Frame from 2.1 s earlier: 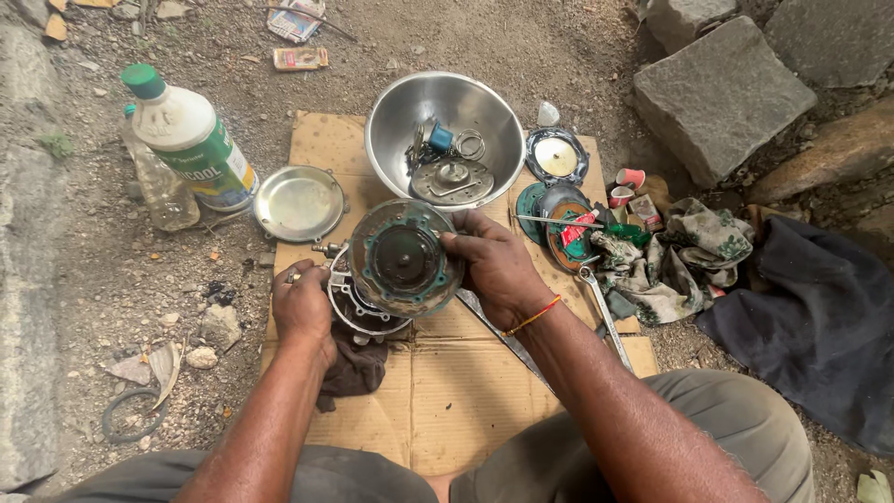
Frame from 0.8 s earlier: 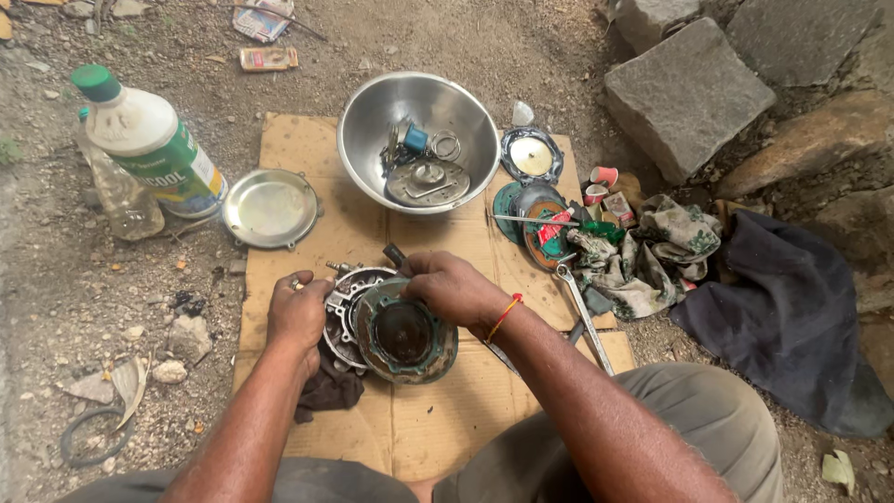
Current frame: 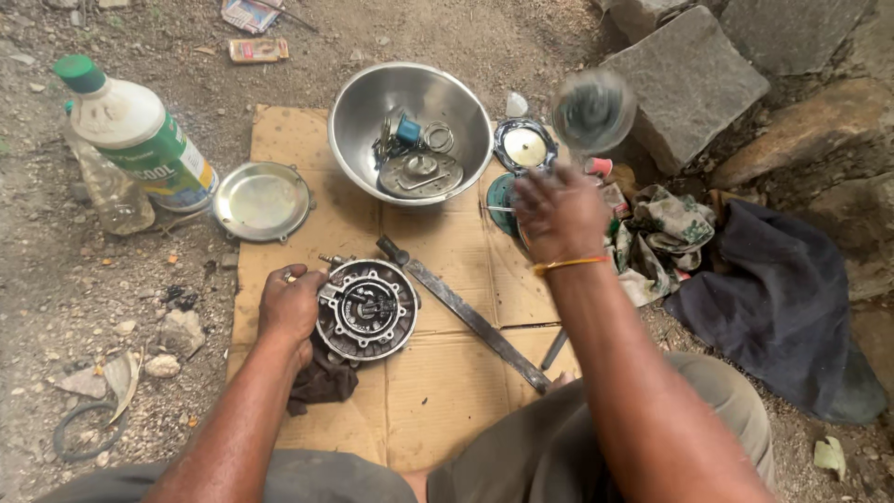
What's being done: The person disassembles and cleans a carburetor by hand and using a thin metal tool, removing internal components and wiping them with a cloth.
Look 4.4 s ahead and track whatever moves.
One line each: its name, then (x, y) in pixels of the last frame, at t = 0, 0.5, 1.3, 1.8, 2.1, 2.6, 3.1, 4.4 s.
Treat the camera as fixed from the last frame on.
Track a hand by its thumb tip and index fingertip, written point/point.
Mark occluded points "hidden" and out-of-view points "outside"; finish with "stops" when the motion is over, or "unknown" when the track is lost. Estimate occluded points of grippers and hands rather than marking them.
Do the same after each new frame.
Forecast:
round rubber diaphragm with metal plate: (594, 112) (581, 139) stops
round metal carburetor body: (366, 307) (370, 297) (370, 297) (370, 297) (370, 297) (370, 297) (370, 297) (307, 286)
small dark brown rag: (323, 381) (323, 381) (337, 369) (290, 325) (374, 367) (293, 306) hidden (286, 416)
long flat metal blade: (467, 314) (467, 314) (467, 314) (467, 314) (467, 314) (467, 314) (467, 314) (395, 250)
left hand: (324, 269)/(311, 262) (299, 228)/(294, 236) (332, 372)/(297, 329) (277, 292)/(284, 284) (350, 323)/(375, 310) (297, 303)/(278, 293) (346, 402)/(317, 386) (293, 260)/(281, 245)
right hand: (568, 153)/(559, 153) (452, 185)/(446, 183) (587, 139)/(580, 137) (531, 173)/(522, 160) (357, 350)/(357, 264) (433, 256)/(437, 213) (505, 202)/(509, 193) (422, 256)/(431, 251)

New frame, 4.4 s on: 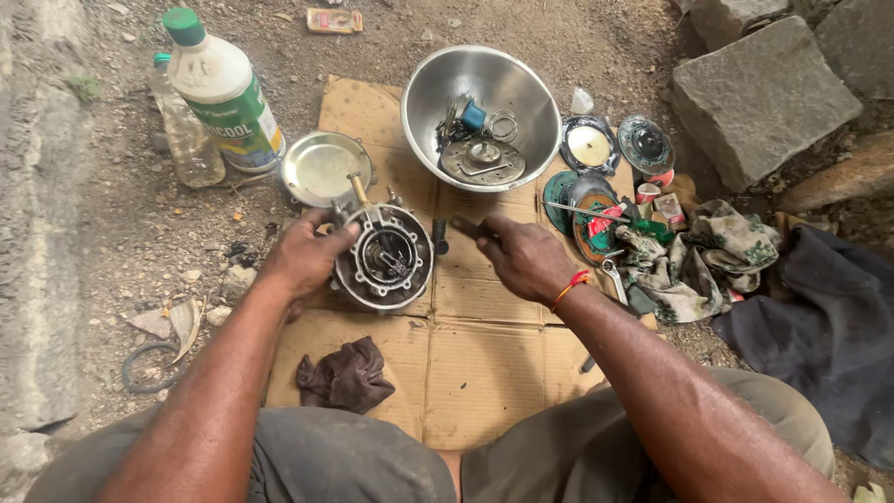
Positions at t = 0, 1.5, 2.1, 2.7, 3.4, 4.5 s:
round metal carburetor body: (383, 256) (400, 252) (405, 256) (402, 270) (414, 264) (409, 262)
long flat metal blade: (472, 231) (550, 260) (549, 281) (548, 293) (430, 300) (551, 309)
left hand: (359, 231)/(346, 217) (394, 214)/(374, 190) (402, 224)/(386, 189) (398, 235)/(389, 201) (398, 237)/(389, 201) (398, 251)/(357, 220)
right hand: (482, 242)/(490, 238) (446, 241)/(446, 234) (446, 264)/(443, 253) (444, 272)/(442, 263) (418, 304)/(414, 304) (435, 271)/(439, 275)

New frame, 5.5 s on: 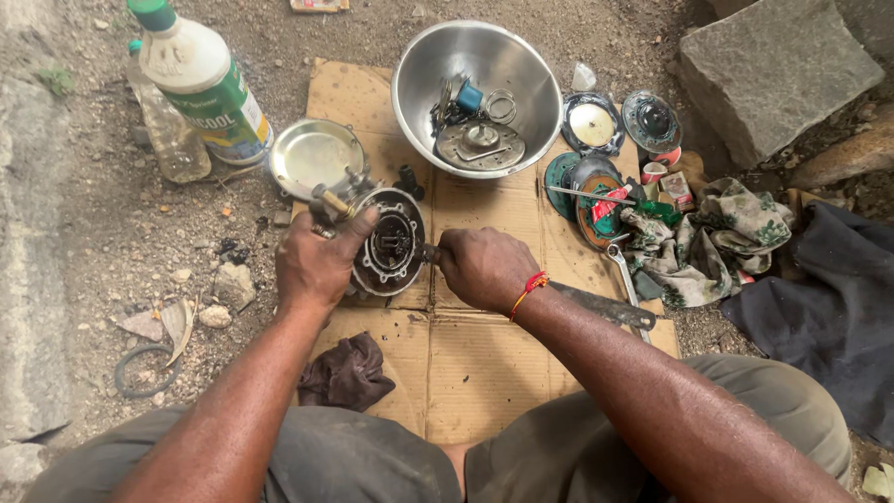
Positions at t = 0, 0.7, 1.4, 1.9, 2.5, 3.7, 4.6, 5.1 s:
round metal carburetor body: (381, 240) (393, 247) (407, 237) (397, 243) (366, 222) (407, 232) (406, 235) (414, 244)
long flat metal blade: (553, 291) (551, 299) (527, 341) (511, 369) (418, 246) outside (20, 250) (258, 141)
left hand: (367, 217)/(329, 228) (399, 225)/(347, 232) (422, 242)/(370, 237) (392, 232)/(349, 234) (316, 205)/(323, 204) (357, 202)/(373, 228) (365, 209)/(375, 246) (378, 207)/(392, 214)
right hand: (438, 252)/(455, 262) (439, 259)/(455, 268) (432, 279)/(440, 288) (404, 282)/(404, 308) (429, 245)/(426, 260) outside (27, 280)/(19, 235) (243, 87)/(231, 66)

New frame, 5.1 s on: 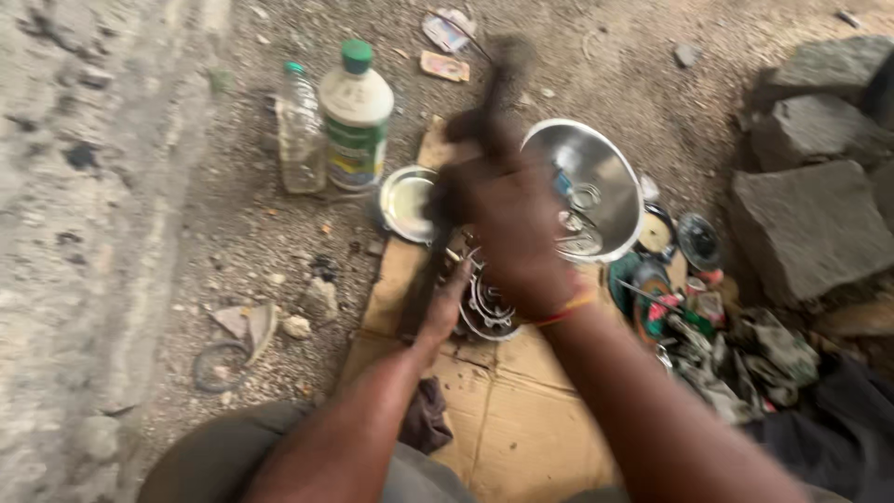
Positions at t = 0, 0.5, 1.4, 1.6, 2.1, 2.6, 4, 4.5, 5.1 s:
round metal carburetor body: (490, 302) (490, 292) (483, 293) (487, 292) (485, 294) (490, 297) (511, 290) (516, 301) (506, 300)
long flat metal blade: (450, 203) (640, 356) (609, 382) (616, 377) (605, 380) (631, 371) (630, 341) (631, 377) (595, 412)
left hand: (469, 261)/(472, 268) (496, 251)/(457, 243) (478, 258)/(445, 275) (478, 262)/(445, 278) (477, 262)/(448, 276) (486, 260)/(455, 272) (531, 284)/(496, 276) (531, 288)/(490, 280) (524, 295)/(486, 284)
right hand: (458, 159)/(448, 138) (559, 319)/(556, 312) (519, 337)/(504, 317) (524, 328)/(511, 310) (520, 325)/(509, 307) (536, 308)/(535, 307) (537, 312)/(534, 301) (523, 324)/(522, 326) (497, 342)/(500, 350)

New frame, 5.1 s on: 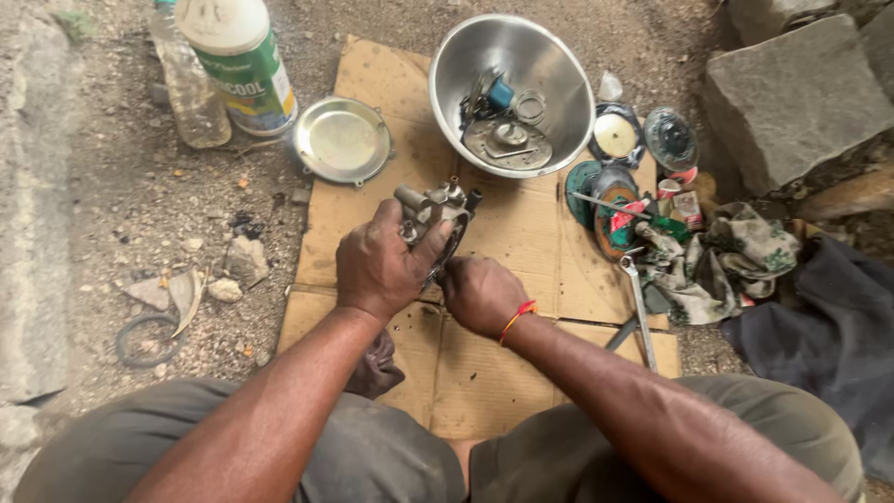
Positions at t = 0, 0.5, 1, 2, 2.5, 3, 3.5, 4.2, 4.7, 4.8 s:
round metal carburetor body: (434, 231) (433, 238) (411, 229) (447, 219) (467, 236) (470, 237) (439, 237) (451, 240) stops
long flat metal blade: (549, 336) (520, 369) (495, 319) (68, 133) (61, 252) (111, 291) (347, 289) (624, 286) (607, 267) (601, 268)
left hand: (450, 222)/(414, 216) (433, 211)/(404, 206) (354, 187)/(374, 203) (432, 240)/(438, 252) (431, 233)/(438, 248) (411, 220)/(420, 242) (404, 209)/(411, 236) (410, 212)/(415, 243) (401, 211)/(406, 226) (403, 211)/(404, 230)
right hand: (445, 277)/(451, 285) (430, 276)/(427, 303) (458, 233)/(450, 255) (121, 175)/(89, 143) outside outside/(10, 229) (74, 8)/(31, 80) (514, 275)/(514, 260) (495, 266)/(489, 256) (500, 265)/(486, 258)

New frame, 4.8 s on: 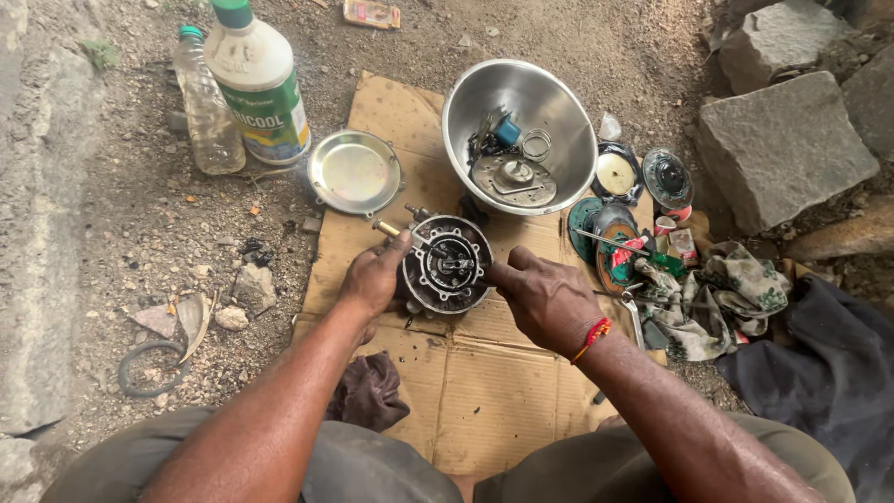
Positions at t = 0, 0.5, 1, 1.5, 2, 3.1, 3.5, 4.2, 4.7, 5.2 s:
round metal carburetor body: (446, 264) (459, 265) (469, 271) (462, 270) (458, 263) (462, 258) (452, 255) (433, 291) (428, 292) (179, 144)
long flat metal blade: (598, 292) (623, 274) (609, 293) hidden hidden (554, 371) (590, 296) (598, 276) (590, 280) (587, 276)
left hand: (407, 234)/(405, 252) (429, 234)/(425, 248) (450, 247)/(434, 251) (440, 243)/(428, 252) (422, 235)/(430, 252) (443, 255)/(433, 244) (436, 239)/(420, 237) (412, 222)/(418, 256) (432, 241)/(423, 244) (197, 226)/(220, 173)
right hand: (501, 288)/(487, 280) (507, 293)/(502, 285) (493, 309)/(490, 298) (477, 307)/(479, 299) (500, 259)/(507, 253) (473, 286)/(471, 297) (492, 272)/(493, 261) (495, 272)/(493, 266) (486, 276)/(487, 270) (488, 264)/(491, 261)

